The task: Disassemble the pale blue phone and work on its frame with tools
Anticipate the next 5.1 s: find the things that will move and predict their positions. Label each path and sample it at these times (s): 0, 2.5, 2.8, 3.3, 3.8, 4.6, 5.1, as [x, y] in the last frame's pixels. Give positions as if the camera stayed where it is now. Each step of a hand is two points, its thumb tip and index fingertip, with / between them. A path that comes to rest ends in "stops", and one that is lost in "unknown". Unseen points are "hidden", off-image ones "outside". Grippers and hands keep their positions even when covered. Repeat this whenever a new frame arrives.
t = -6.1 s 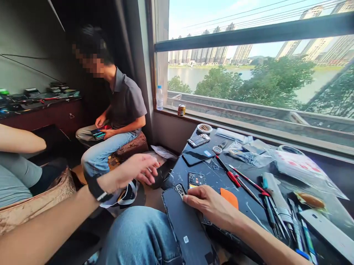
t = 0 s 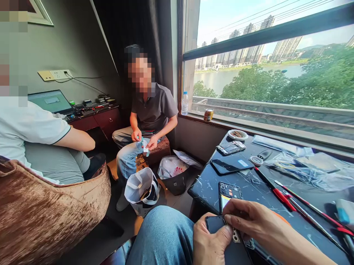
dark phone back cover: [233, 250] outside outside outside outside outside outside
small white sticker: hidden [179, 151] outside outside outside outside outside
left hand: [237, 223]/[226, 228] [220, 233]/[225, 232] outside outside outside outside outside

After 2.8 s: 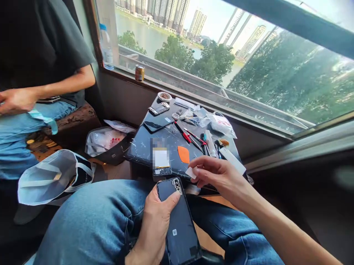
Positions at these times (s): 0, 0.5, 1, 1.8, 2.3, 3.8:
dark phone back cover: [179, 221] [189, 224] [194, 219] [194, 216] [193, 214] [195, 218]
small white sticker: [191, 172] [200, 196] [202, 194] [192, 199] [192, 201] [194, 194]
left hand: [181, 188]/[176, 180] [189, 192]/[185, 187] [190, 193]/[187, 187] stops
right hand: [191, 168]/[188, 168] [202, 194]/[199, 195] [205, 193]/[203, 196] [195, 197]/[194, 202] [196, 200]/[195, 205] [198, 193]/[196, 199]

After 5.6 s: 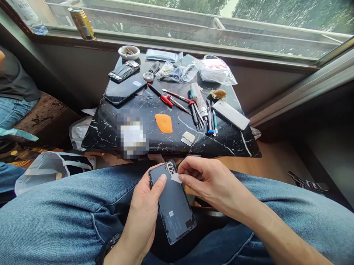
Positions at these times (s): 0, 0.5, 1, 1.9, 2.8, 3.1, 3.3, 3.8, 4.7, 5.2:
dark phone back cover: [173, 202] [173, 197] [175, 197] [177, 197] [172, 205] [168, 204] [168, 205] [169, 205] [171, 210] [172, 211]
left hand: [167, 171]/[169, 165] [167, 171]/[167, 163] [169, 172]/[169, 163] [170, 173]/[167, 161] [167, 173]/[166, 164] [169, 176]/[166, 165] [171, 178]/[166, 165] [172, 178]/[168, 166] [173, 179]/[171, 175] [171, 180]/[168, 178]

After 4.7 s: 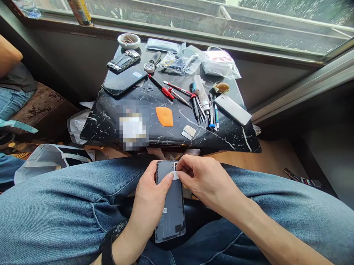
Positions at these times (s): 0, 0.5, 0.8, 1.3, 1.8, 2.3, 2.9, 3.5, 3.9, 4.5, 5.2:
dark phone back cover: [170, 201] [172, 202] [169, 201] [168, 198] [170, 199] [176, 202] [175, 196] [178, 198] [175, 196] [172, 196] [170, 188]
small white sticker: [175, 175] [174, 176] [172, 174] [172, 171] [171, 172] [171, 175] [170, 172] [173, 174] [172, 173] [171, 173] [165, 166]
left hand: [172, 172]/[170, 168] [170, 173]/[167, 171] [169, 171]/[165, 169] [170, 168]/[157, 161] [169, 167]/[158, 159] [173, 175]/[168, 168] [170, 171]/[165, 166] [173, 172]/[168, 170] [173, 172]/[165, 165] [173, 175]/[165, 162] [164, 161]/[157, 157]
right hand: [183, 172]/[182, 175] [182, 172]/[182, 175] [181, 171]/[184, 172] [173, 175]/[176, 182] [176, 169]/[180, 179] [176, 169]/[184, 181] [173, 170]/[180, 180] [175, 172]/[179, 178] [175, 170]/[176, 177] [179, 173]/[170, 172] [175, 171]/[172, 176]

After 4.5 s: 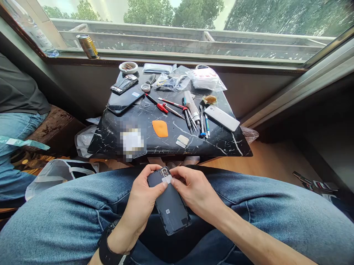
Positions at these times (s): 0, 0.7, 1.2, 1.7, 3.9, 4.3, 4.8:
dark phone back cover: [169, 201] [166, 193] [164, 174] [165, 123] [139, 133] stops
small white sticker: [167, 180] [161, 173] [150, 152] [155, 108] [137, 121] stops
opened phone with exposed battery: [132, 140] [132, 140] [132, 140] [133, 141] [149, 177] [148, 167] [151, 166]
left hand: [169, 181]/[162, 170] [160, 168]/[155, 166] [132, 151]/[132, 148] [132, 153]/[132, 155] [138, 151]/[161, 159] [126, 138]/[154, 138] [124, 139]/[156, 137]
right hand: [174, 180]/[167, 179] [170, 177]/[168, 183] [173, 170]/[161, 180] [166, 122]/[169, 127] [190, 99]/[187, 102] [185, 92]/[187, 90] [188, 106]/[193, 105]

